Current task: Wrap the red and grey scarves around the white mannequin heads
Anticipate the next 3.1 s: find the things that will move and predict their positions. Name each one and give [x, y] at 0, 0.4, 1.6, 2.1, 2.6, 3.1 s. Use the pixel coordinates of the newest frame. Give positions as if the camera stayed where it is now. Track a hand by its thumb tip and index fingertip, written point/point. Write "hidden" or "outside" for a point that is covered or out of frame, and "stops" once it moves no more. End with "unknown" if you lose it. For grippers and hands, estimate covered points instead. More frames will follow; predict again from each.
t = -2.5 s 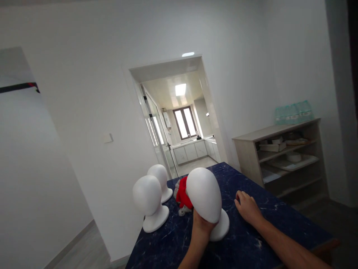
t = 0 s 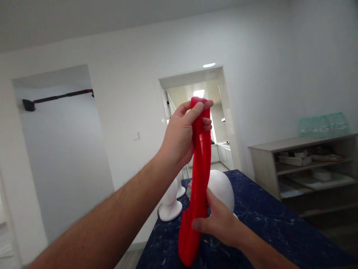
bright red scarf: [200, 176] [216, 164] [249, 224] [239, 231] [235, 231] [229, 225]
left hand: [204, 100]/[201, 101] [158, 118]/[162, 117] [184, 212]/[182, 200] [232, 234]/[235, 223] [239, 238]/[236, 232] unknown
right hand: [191, 228]/[191, 189] [244, 192]/[244, 193] [235, 212]/[236, 215] [234, 219]/[234, 219] [234, 219]/[232, 219] [227, 236]/[223, 228]

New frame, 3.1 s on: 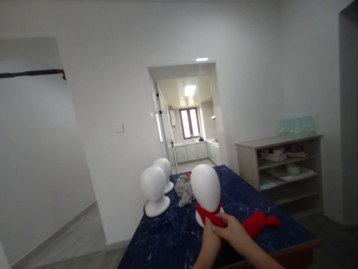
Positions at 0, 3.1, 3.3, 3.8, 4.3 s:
white mannequin head: [206, 194] [209, 191] [214, 186] [233, 161] [220, 163]
bright red scarf: [215, 217] [230, 202] [234, 199] [232, 173] [220, 173]
right hand: [213, 227]/[210, 221] [209, 206]/[212, 196] [213, 202]/[217, 192] [232, 172]/[240, 167] [220, 172]/[225, 166]

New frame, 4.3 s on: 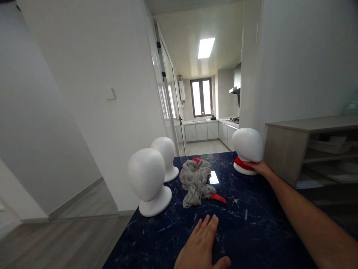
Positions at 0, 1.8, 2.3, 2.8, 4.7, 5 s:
white mannequin head: [248, 150] [264, 156] stops
white mannequin head: [149, 181] [145, 189] [149, 201] [203, 204] outside outside
bright red scarf: [242, 163] [264, 175] stops
grey scarf: [196, 181] [196, 181] [196, 181] hidden [178, 203] [175, 208]
right hand: [243, 161]/[250, 154] [147, 184]/[169, 170] [163, 193]/[178, 175] [216, 192]/[220, 175] [262, 199]/[260, 201] [268, 201]/[265, 203]

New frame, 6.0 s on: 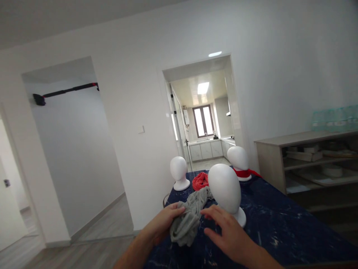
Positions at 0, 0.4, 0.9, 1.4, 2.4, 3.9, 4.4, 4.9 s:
grey scarf: [189, 217] [197, 224] [197, 226] [196, 195] [246, 168] [260, 217] [260, 214] [263, 216]
left hand: [188, 209]/[189, 211] [195, 211]/[194, 213] [195, 203]/[195, 201] [201, 173]/[203, 173] [152, 108]/[158, 103] [226, 228]/[226, 230] unknown
right hand: [210, 228]/[202, 216] [214, 238]/[211, 233] [197, 215]/[200, 212] [196, 167]/[195, 166] [239, 155]/[240, 153] [240, 201]/[243, 204] [242, 211]/[244, 208] [233, 225]/[233, 221]

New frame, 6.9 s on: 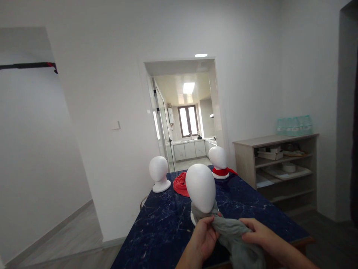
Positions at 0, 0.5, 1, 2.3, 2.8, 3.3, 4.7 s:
white mannequin head: [201, 194] [202, 195] [202, 195] [236, 180] [233, 175] [231, 172] [231, 171]
grey scarf: [229, 232] [233, 219] [244, 209] [248, 198] [239, 191] [231, 186] [235, 186]
left hand: [216, 217]/[217, 213] [198, 229]/[191, 207] [200, 235]/[195, 200] [198, 224]/[196, 203] [199, 226]/[198, 206] [199, 227]/[198, 206] [163, 182]/[155, 180]
right hand: [244, 242]/[237, 236] [253, 221]/[248, 220] [281, 210]/[282, 207] [235, 191]/[237, 184] unknown

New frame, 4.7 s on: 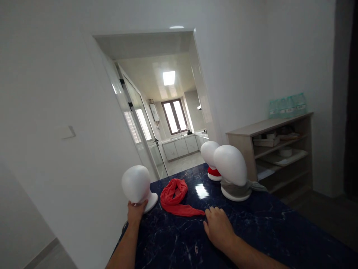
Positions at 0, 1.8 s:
white mannequin head: [138, 188] [196, 215]
coral red scarf: [175, 197] [166, 196]
right hand: [206, 222]/[206, 219] [216, 205]/[212, 206]

